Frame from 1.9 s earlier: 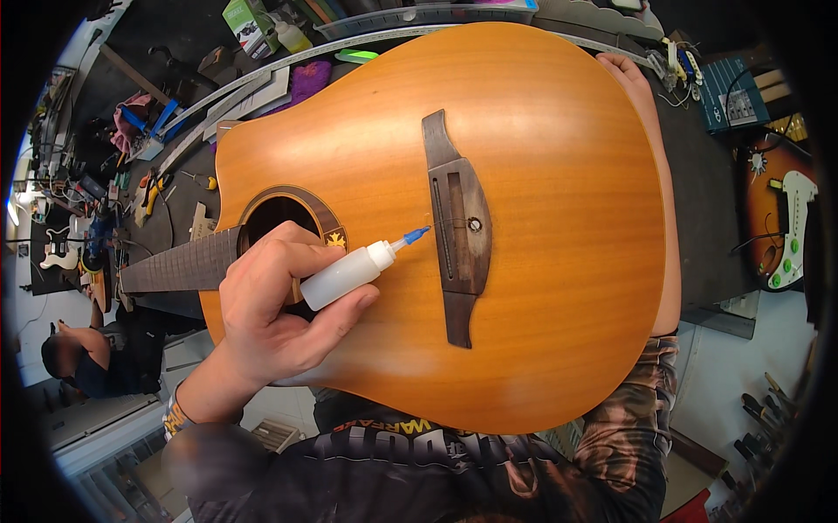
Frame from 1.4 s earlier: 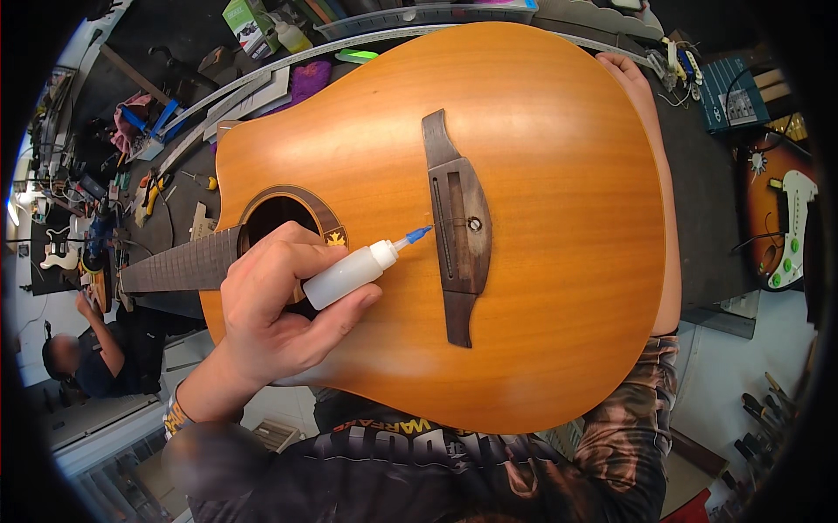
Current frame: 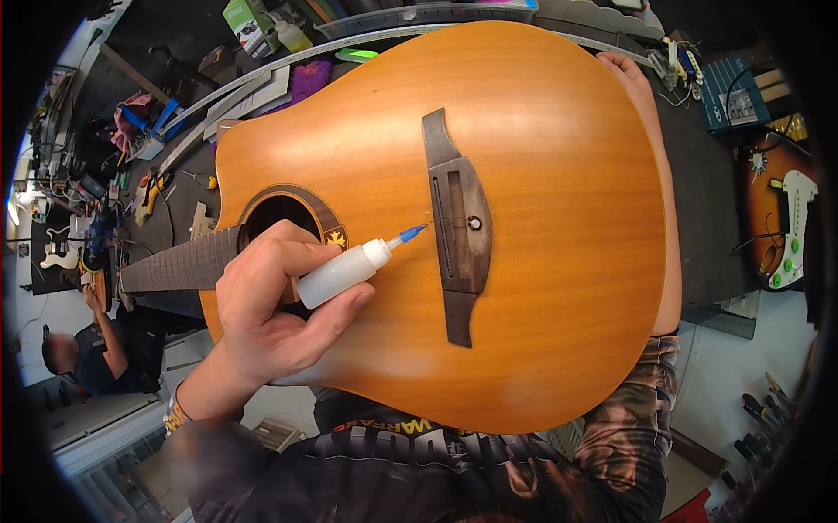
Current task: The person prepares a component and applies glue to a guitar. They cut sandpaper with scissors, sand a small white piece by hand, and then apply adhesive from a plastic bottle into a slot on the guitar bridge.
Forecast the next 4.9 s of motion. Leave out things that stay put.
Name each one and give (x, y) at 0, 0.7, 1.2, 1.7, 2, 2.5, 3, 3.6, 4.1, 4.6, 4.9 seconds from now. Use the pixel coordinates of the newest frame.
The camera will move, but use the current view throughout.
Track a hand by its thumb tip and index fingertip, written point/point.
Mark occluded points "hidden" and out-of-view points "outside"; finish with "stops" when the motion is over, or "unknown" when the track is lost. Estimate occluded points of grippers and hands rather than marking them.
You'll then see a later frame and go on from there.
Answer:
small plastic glue bottle with blue tip: hidden (341, 272) (343, 269) (341, 268) (339, 267) (272, 230) (104, 377) (153, 150) (180, 123) (182, 130) (182, 130)

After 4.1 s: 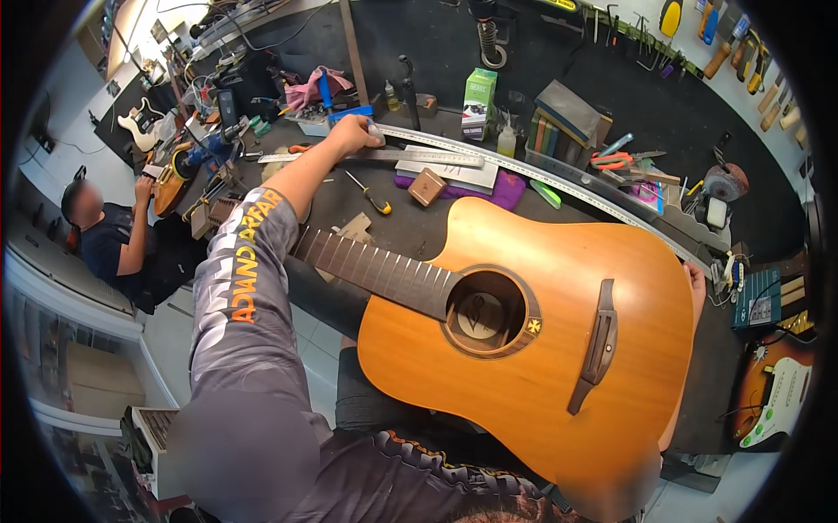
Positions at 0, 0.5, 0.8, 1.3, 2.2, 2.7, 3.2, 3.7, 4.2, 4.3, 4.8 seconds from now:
left hand: (382, 141)/(374, 130) (358, 136)/(355, 120) (259, 179)/(263, 177) (322, 231)/(321, 243) (322, 248)/(321, 266) (408, 379)/(390, 324) (410, 374)/(382, 320) (419, 375)/(393, 321) stops
right hand: (686, 264)/(683, 262) (684, 263)/(680, 259) (684, 258)/(681, 253) (684, 256)/(681, 249) (684, 421)/(687, 412) (616, 456)/(619, 456) (632, 453)/(646, 440) (637, 457)/(648, 444) (619, 453)/(631, 440) (620, 451)/(634, 439) (632, 449)/(639, 436)

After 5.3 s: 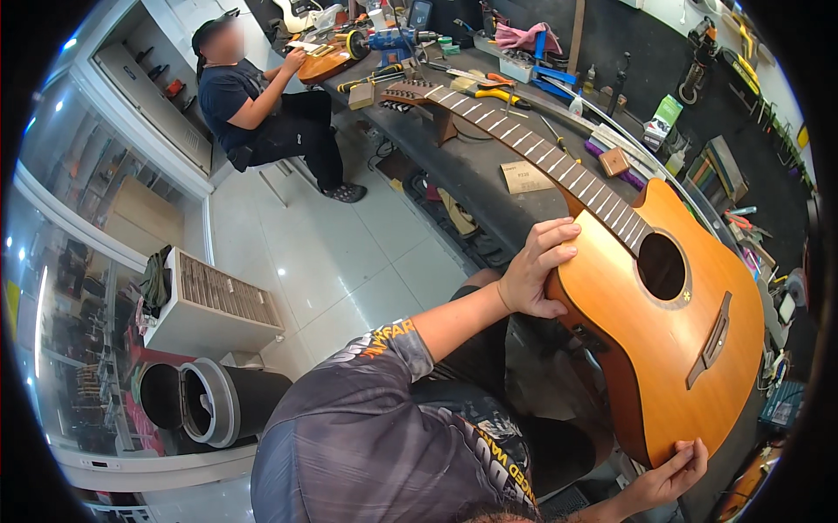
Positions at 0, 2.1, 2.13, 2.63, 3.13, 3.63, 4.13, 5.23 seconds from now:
left hand: (568, 310)/(577, 245) (581, 397)/(597, 389) (582, 399)/(598, 389) (576, 406)/(589, 393) (572, 410)/(584, 397) (571, 409)/(582, 398) (568, 405)/(579, 403) (559, 431)/(573, 412)
right hand: (690, 451)/(699, 437) (580, 402)/(615, 374) (575, 401)/(612, 373) (569, 401)/(603, 375) (560, 404)/(596, 377) (563, 405)/(596, 378) (566, 414)/(583, 401) (571, 423)/(576, 417)

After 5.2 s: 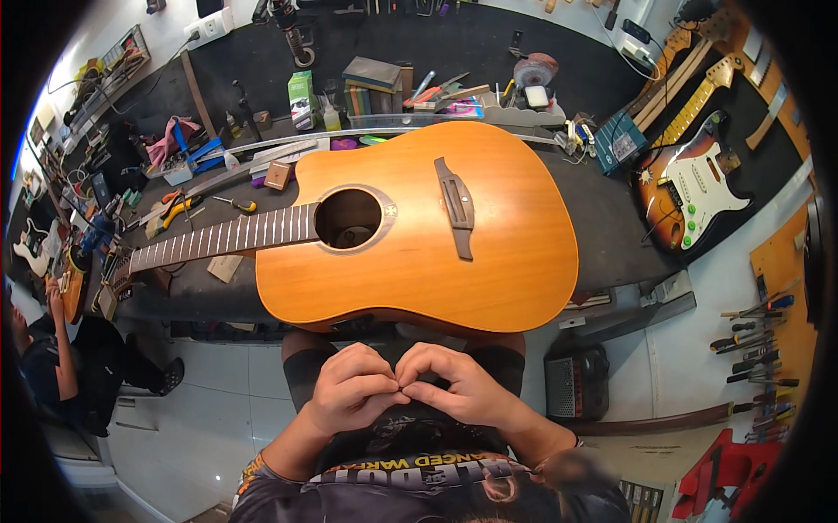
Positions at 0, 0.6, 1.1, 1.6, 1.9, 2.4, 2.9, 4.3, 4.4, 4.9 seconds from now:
left hand: (412, 398)/(396, 381) (399, 393)/(385, 377) (376, 367)/(360, 356) (389, 384)/(379, 371) (392, 382)/(388, 370) (384, 377)/(382, 363) (403, 369)/(399, 358) (234, 300)/(224, 295) (216, 264)/(209, 258) (219, 218)/(216, 212)
right hand: (407, 388)/(405, 381) (407, 396)/(402, 380) (410, 382)/(407, 366) (395, 383)/(392, 368) (401, 382)/(398, 367) (395, 374)/(394, 363) (421, 372)/(424, 364) (589, 164)/(580, 160) (528, 120)/(521, 116) (464, 92)/(452, 78)

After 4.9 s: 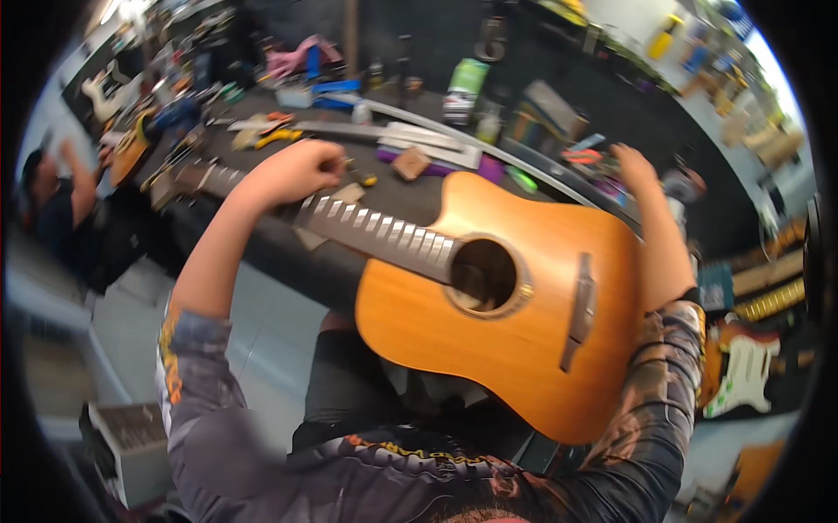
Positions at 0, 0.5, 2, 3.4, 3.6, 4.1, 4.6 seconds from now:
orange-handled scissors: (589, 157) (600, 144) (353, 453) (367, 415) (375, 417) (359, 421) (363, 444)
piece of P220 sandpaper: (318, 230) (318, 230) (391, 436) (426, 436) (427, 431) (459, 415) (460, 417)
left hand: (332, 176)/(331, 169) (326, 135)/(333, 128) (341, 488)/(366, 444) (385, 449)/(388, 417) (399, 450)/(399, 422) (341, 447)/(380, 415) (364, 481)/(377, 439)
right hand: (616, 167)/(612, 147) (634, 156)/(631, 152) (402, 456)/(398, 452) (431, 444)/(438, 444) (430, 450)/(433, 440) (470, 439)/(465, 434) (475, 441)/(469, 438)

